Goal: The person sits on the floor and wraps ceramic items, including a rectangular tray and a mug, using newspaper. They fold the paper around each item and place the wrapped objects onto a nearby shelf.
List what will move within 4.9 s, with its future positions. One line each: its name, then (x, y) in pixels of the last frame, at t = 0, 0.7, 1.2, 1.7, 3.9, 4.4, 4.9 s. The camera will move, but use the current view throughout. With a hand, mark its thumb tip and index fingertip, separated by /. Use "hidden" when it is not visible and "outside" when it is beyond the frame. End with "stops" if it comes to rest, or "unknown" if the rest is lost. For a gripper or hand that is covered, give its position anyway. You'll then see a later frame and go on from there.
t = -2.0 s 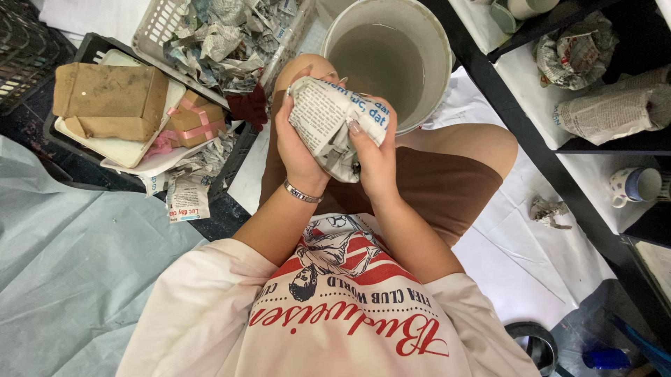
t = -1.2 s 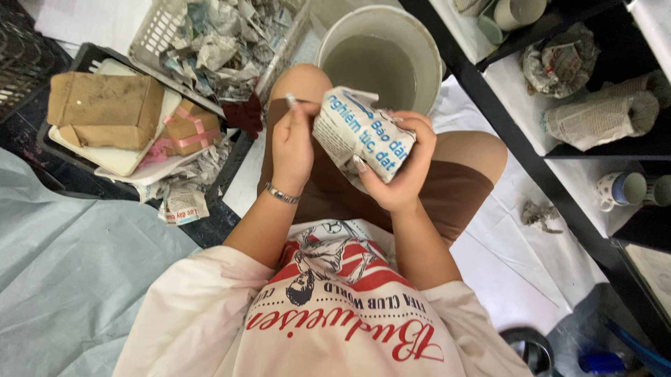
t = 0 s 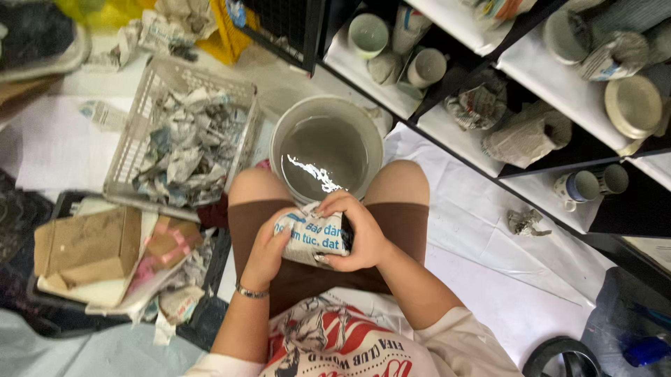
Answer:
newspaper-wrapped mug: (312, 236) (348, 136) outside outside hidden outside hidden
left hand: (290, 228)/(302, 215) (270, 184)/(267, 160) (274, 185)/(275, 172) (276, 185)/(278, 172) (277, 184)/(278, 172) (279, 181)/(280, 169) (284, 177)/(285, 166)
right hand: (327, 258)/(327, 215) (361, 140)/(379, 104) outside outside unknown

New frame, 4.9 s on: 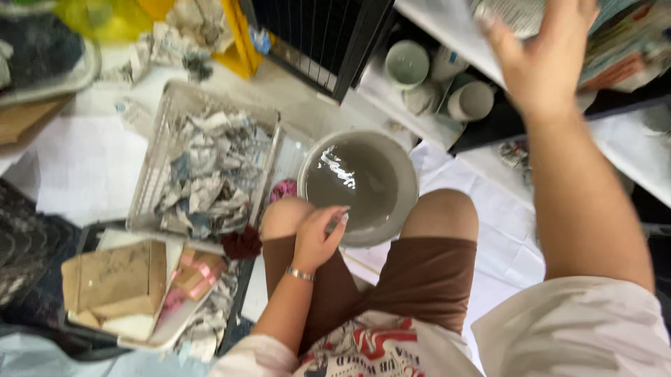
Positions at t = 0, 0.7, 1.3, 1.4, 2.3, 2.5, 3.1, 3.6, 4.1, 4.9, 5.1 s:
left hand: (343, 220)/(344, 208) (303, 208)/(305, 203) (250, 290)/(244, 292) (255, 295)/(240, 298) (250, 300)/(249, 303) (252, 304)/(250, 307) (257, 288)/(248, 308) (255, 285)/(254, 293) (255, 298)/(253, 301) (248, 280)/(249, 288) (238, 279)/(246, 285)
right hand: (497, 40)/outside (405, 222)/(404, 214) (448, 227)/(456, 207) (447, 225)/(456, 207) (445, 217)/(452, 200) (444, 214)/(451, 200) (442, 212)/(449, 198) (443, 214)/(450, 200) (442, 213)/(446, 199) stops

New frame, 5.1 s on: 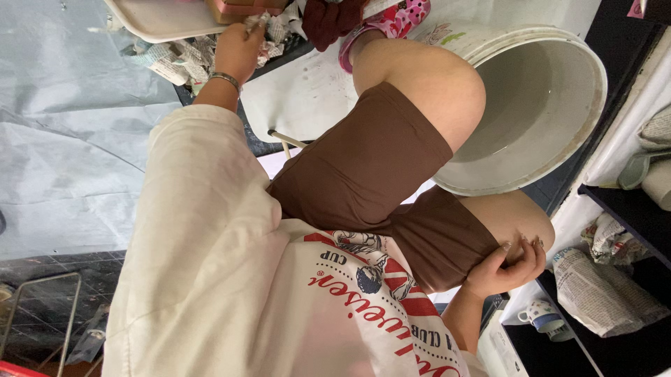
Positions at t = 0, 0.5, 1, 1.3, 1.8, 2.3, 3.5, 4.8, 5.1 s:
newspaper sheet with red headline and photo: (267, 31) (250, 28) (247, 21) (242, 19) (232, 15) outside outside outside outside
left hand: (263, 24)/(259, 38) (212, 14)/(223, 17) (204, 6)/(216, 4) (201, 3)/(211, 2) (187, 9)/outside (301, 20)/outside outside (172, 57)/(155, 13) (292, 42)/outside
right hand: (508, 244)/(522, 239) (508, 243)/(525, 237) (512, 231)/(530, 230) (457, 153)/(466, 140) (284, 73)/outside (347, 7)/outside outside outside (390, 65)/(394, 9)

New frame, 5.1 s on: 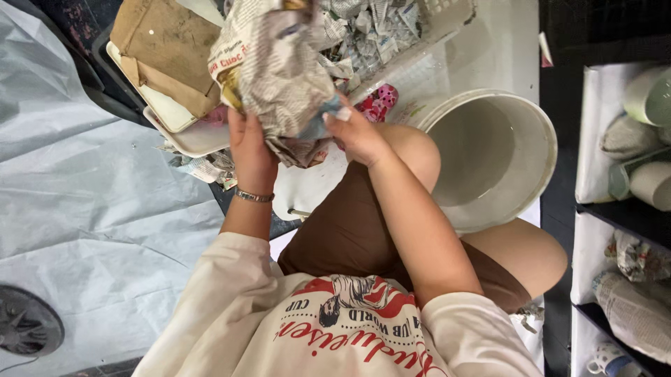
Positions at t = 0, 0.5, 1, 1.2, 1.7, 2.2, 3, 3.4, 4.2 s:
newspaper sheet with red headline and photo: (278, 73) (318, 72) (365, 102) (405, 137) (428, 146) (444, 157) (445, 192) (439, 194) (448, 222)
crumpled newspaper scrap: (299, 153) (299, 174) (337, 204) (347, 222) (356, 217) (374, 219) (355, 248) (356, 243) (359, 261)
strip of masking tape: hidden hidden hidden hidden hidden (389, 190) (401, 219) (397, 221) (410, 240)
left hand: (250, 110)/(243, 86) (275, 112)/(276, 88) (315, 140)/(317, 116) (330, 154)/(333, 132) (354, 188)/(359, 140) (371, 213)/(374, 195) (389, 217)/(376, 210) (387, 208)/(387, 205) (370, 265)/(406, 211)
right hand: (324, 114)/(322, 86) (399, 112)/(390, 102) (388, 175)/(365, 134) (407, 193)/(393, 156) (409, 201)/(414, 174) (440, 194)/(460, 180) (371, 231)/(408, 224) (370, 240)/(396, 235) (426, 234)/(430, 246)

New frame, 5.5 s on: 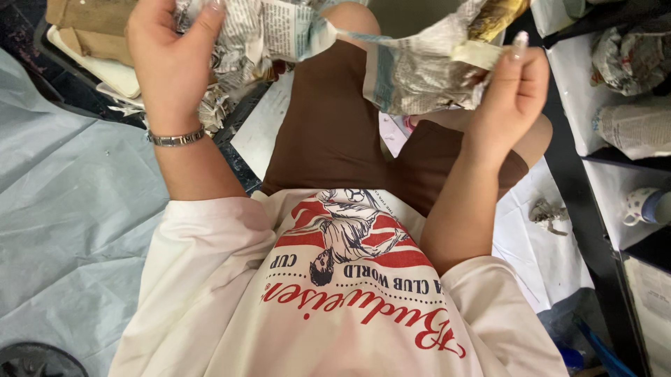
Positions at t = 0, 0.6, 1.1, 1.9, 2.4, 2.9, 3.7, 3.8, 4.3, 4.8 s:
newspaper sheet with red headline and photo: (440, 65) (439, 30) (397, 6) (348, 77) (351, 56) (275, 47) (210, 57) (207, 55) (205, 49) (205, 43)
crumpled newspaper scrap: (257, 37) outside hidden hidden hidden hidden hidden hidden hidden hidden
strip of masking tape: (478, 54) (435, 76) (363, 19) (371, 28) outside outside outside outside hidden hidden
left hand: (218, 4)/outside outside (353, 62)/(352, 16) (321, 80)/(315, 19) (287, 85)/(287, 50) (208, 85)/(211, 76) (187, 91)/(189, 86) (182, 88)/(186, 82) (182, 89)/(183, 82) (183, 77)/(183, 67)
right hand: (516, 52)/(497, 73) (453, 73)/(448, 80) (377, 14)/(376, 31) (394, 1)/(396, 23) outside outside outside outside (281, 41)/(283, 45) (275, 52)/(264, 16)

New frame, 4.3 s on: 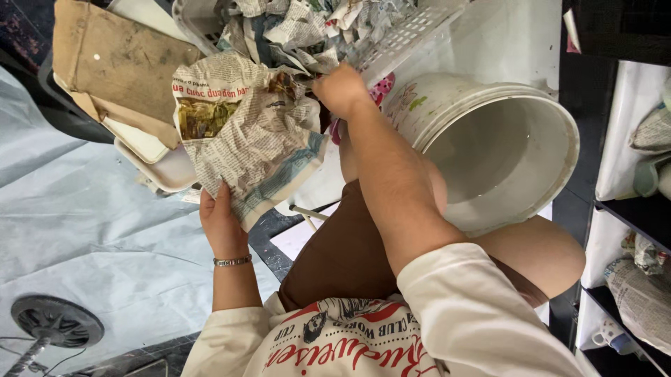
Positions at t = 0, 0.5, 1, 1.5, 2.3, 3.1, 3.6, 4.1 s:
newspaper sheet with red headline and photo: (246, 131) (249, 138) (398, 155) (505, 307) (507, 279) (501, 313) (501, 311) (467, 276)
left hand: (222, 184)/(222, 169) (226, 185)/(225, 166) (324, 224)/(324, 218) (427, 338)/(437, 326) (461, 271)/(474, 246) (478, 293)/(489, 288) (505, 325)/(524, 303) (465, 302)/(485, 273)
right hand: (328, 93)/(328, 94) (321, 125)/(314, 75) (498, 223)/(449, 191) (504, 327)/(515, 311) (516, 325)/(509, 307) (539, 345)/(591, 303) (548, 311)/(544, 305) (494, 289)/(495, 245)

